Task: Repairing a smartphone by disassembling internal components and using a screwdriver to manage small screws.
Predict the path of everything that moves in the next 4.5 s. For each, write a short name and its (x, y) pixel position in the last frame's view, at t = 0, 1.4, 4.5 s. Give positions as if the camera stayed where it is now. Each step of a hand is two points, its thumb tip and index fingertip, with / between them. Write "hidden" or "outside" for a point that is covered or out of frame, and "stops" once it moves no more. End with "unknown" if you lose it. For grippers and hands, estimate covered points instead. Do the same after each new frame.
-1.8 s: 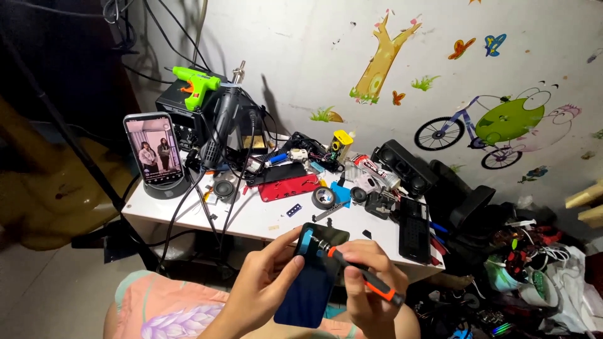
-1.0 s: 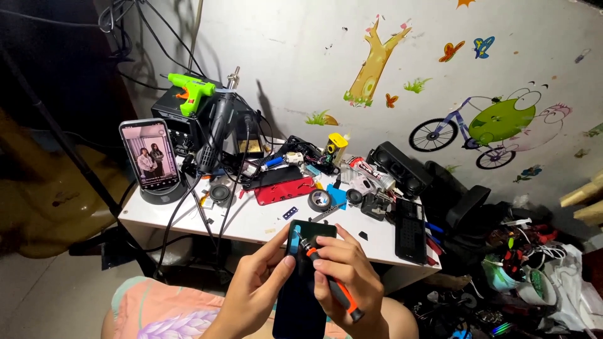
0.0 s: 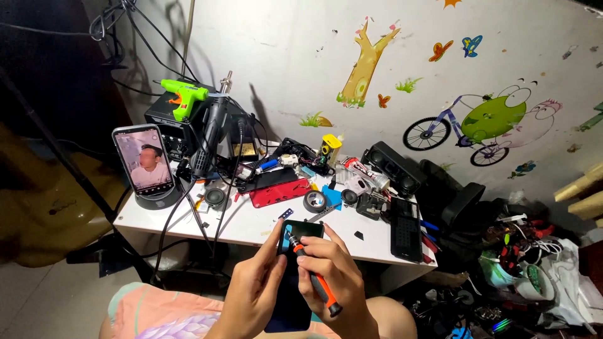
blue-green phone back cover: (294, 276) (308, 261) (317, 289)
orange and black screwdriver: (316, 276) (309, 293) hidden
left hand: (281, 259)/(281, 219) (273, 279)/(291, 279) outside
right hand: (303, 268)/(301, 264) (331, 330)/(326, 322) unknown

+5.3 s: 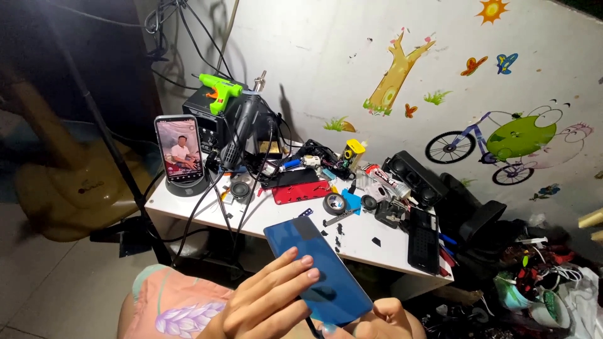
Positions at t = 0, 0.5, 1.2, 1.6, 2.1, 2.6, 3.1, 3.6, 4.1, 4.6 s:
blue-green phone back cover: (318, 272) (316, 271) (312, 271) (305, 263) (296, 249) (307, 245) (297, 284) (283, 279) (282, 265) (275, 257)
orange and black screwdriver: (314, 329) hidden hidden (307, 326) (367, 297) (356, 267) (380, 234) (371, 222) (380, 229) (380, 229)
left hand: (299, 333)/(306, 308) (300, 306)/(312, 290) (296, 310)/(300, 313) (303, 315)/(309, 308) (320, 287)/(319, 286) (323, 287)/(316, 240) (312, 282)/(315, 252) (294, 258)/(283, 249) (287, 247)/(281, 231) (279, 239)/(270, 223)
right hand: (373, 304)/(331, 301) (365, 327)/(358, 332) (351, 316)/(348, 312) (340, 321)/(340, 299) (349, 267)/(344, 270) (338, 253)/(334, 259) (368, 240)/(365, 234) (368, 224)/(370, 214) (320, 221)/(313, 207) (308, 218)/(308, 217)

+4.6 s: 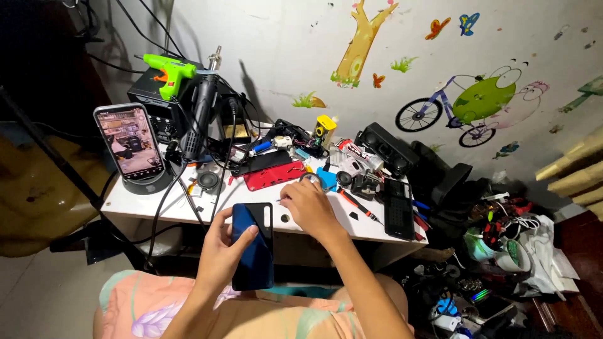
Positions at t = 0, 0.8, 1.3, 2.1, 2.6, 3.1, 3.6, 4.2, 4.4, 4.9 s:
blue-green phone back cover: (253, 246) (258, 245) (258, 251) (261, 252) (259, 253) (258, 253) (257, 247) (258, 255) (259, 255) (260, 288)
small camera lens cover: (282, 201) (279, 211) (274, 214) (278, 217) (276, 219) (274, 219) (277, 225) (280, 234) (282, 238) (298, 316)
left hand: (254, 228)/(244, 212) (262, 233)/(248, 215) (262, 236)/(252, 216) (269, 246)/(254, 220) (266, 240)/(252, 219) (265, 240)/(250, 216) (274, 259)/(248, 221) (268, 248)/(259, 232) (272, 252)/(261, 240) (270, 335)/(272, 306)
right hand: (283, 201)/(284, 200) (281, 217)/(281, 211) (276, 218)/(276, 213) (277, 222)/(281, 215) (276, 231)/(277, 212) (275, 232)/(276, 209) (278, 237)/(278, 216) (280, 245)/(278, 226) (282, 246)/(280, 234) (314, 330)/(310, 316)

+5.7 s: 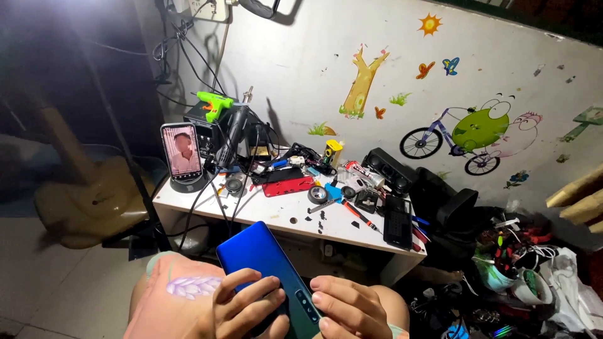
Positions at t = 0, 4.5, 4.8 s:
blue-green phone back cover: (269, 281) (281, 253) (286, 260)
small camera lens cover: (307, 305) (277, 223) (279, 227)
left hand: (300, 327)/(289, 320) (276, 244)/(277, 243) (282, 248)/(282, 247)

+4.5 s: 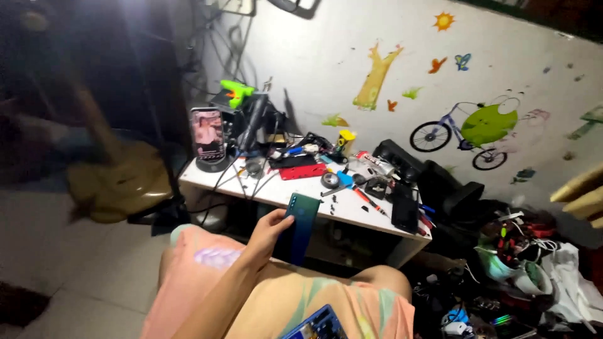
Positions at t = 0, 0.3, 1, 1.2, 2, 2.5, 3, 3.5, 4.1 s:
blue-green phone back cover: (297, 229) (302, 233) (320, 253) (320, 254) (302, 245) (300, 245) (299, 246) (298, 246) (298, 252)
small camera lens cover: (293, 202) (296, 203) (307, 221) (306, 222) (291, 217) (288, 215) (286, 219) (286, 219) (284, 225)
left hand: (292, 220)/(293, 219) (298, 222)/(298, 221) (312, 240)/(310, 242) (301, 232)/(306, 232) (288, 220)/(292, 226) (287, 219)/(290, 225) (282, 217)/(286, 230) stops

